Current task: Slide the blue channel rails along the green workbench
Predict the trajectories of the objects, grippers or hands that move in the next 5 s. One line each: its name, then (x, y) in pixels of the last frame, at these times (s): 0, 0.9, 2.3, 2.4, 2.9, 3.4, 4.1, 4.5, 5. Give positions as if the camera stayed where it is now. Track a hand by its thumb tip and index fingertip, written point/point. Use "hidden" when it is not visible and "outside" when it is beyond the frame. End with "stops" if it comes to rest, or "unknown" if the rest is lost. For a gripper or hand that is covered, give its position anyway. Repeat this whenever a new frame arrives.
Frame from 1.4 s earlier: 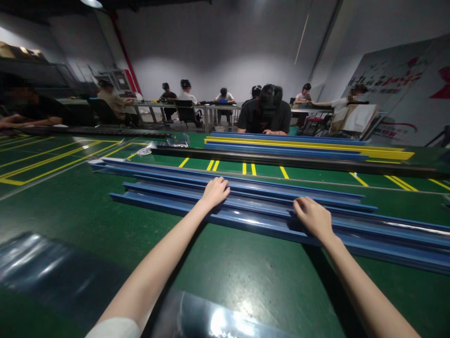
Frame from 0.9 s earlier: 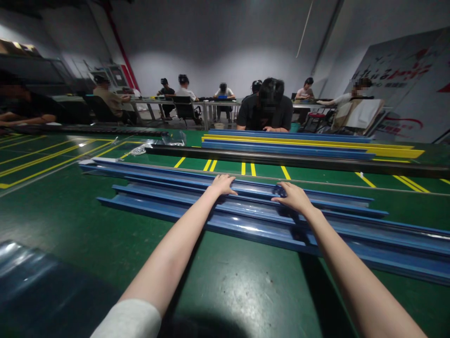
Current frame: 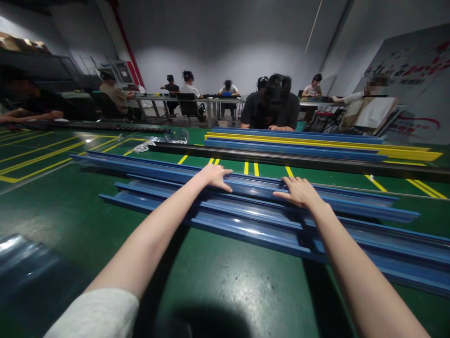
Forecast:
long blue channel rail: (232, 184) (221, 230) (180, 272) (179, 274) (188, 279) (196, 280) (199, 280) (200, 282) (184, 282)
left hand: (232, 194)/(232, 172) (217, 257)/(222, 211) (206, 309)/(211, 253) (215, 310)/(215, 255) (288, 313)/(274, 276) (284, 308)/(269, 284) (286, 319)/(267, 286) (286, 320)/(266, 284) (267, 294)/(252, 275)
right hand: (273, 194)/(283, 184) (296, 273)/(308, 240) outside/(298, 293) (281, 337)/(297, 292) outside/(296, 291) (280, 337)/(296, 290) (281, 333)/(296, 288) outside/(295, 287) outside/(316, 300)

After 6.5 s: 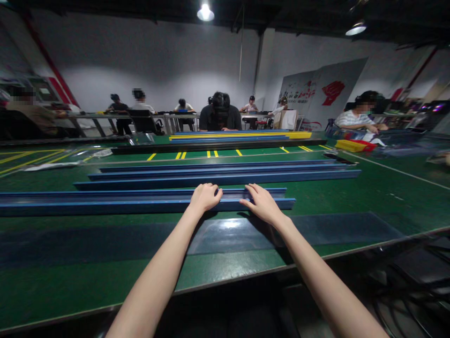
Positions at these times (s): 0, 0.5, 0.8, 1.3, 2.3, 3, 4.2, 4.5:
left hand: (220, 189)/(217, 193) (216, 189)/(212, 193) (217, 191)/(214, 192) (244, 211)/(238, 213) (250, 213)/(241, 211) (250, 211)/(240, 213) (251, 220)/(250, 204) (248, 222)/(256, 200)
right hand: (240, 200)/(245, 186) (253, 199)/(258, 188) (254, 199)/(258, 188) (254, 200)/(258, 188) (254, 200)/(258, 189) (256, 200)/(258, 190) (273, 190)/(274, 195) (283, 187)/(282, 189)

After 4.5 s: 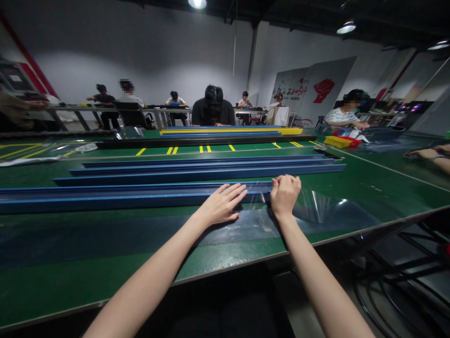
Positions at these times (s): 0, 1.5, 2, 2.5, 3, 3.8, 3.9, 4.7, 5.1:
left hand: (239, 214)/(247, 193) (233, 199)/(232, 187) (227, 187)/(215, 192) (236, 201)/(235, 191) (225, 186)/(215, 193) (233, 197)/(230, 194) (232, 195)/(226, 195) (235, 201)/(235, 194) (230, 191)/(221, 193)
right hand: (274, 180)/(273, 182) (261, 186)/(261, 184) (267, 185)/(267, 187) (247, 196)/(244, 188) (267, 184)/(265, 186) (254, 191)/(249, 189) (256, 189)/(252, 188) (255, 191)/(252, 193) (265, 186)/(265, 194)

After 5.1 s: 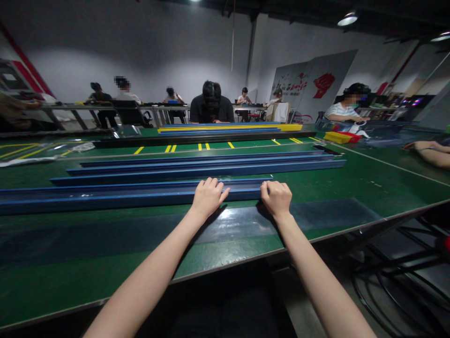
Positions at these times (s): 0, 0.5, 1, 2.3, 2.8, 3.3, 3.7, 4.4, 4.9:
long blue channel rail: (141, 195) (139, 196) (139, 195) (144, 197) (145, 199) (144, 199) (146, 199) (152, 197) (150, 198)
left hand: (228, 189)/(220, 191) (234, 198)/(232, 192) (228, 189)/(221, 191) (234, 197)/(230, 195) (233, 198)/(230, 196) (233, 198)/(230, 196) (233, 197)/(230, 196) (248, 197)/(246, 190) (245, 199)/(244, 195)
right hand: (264, 183)/(264, 191) (253, 189)/(252, 193) (265, 183)/(264, 192) (290, 180)/(281, 191) (291, 180)/(278, 193) (289, 181)/(281, 198) (285, 178)/(279, 193) (273, 186)/(278, 192) (274, 180)/(277, 188)

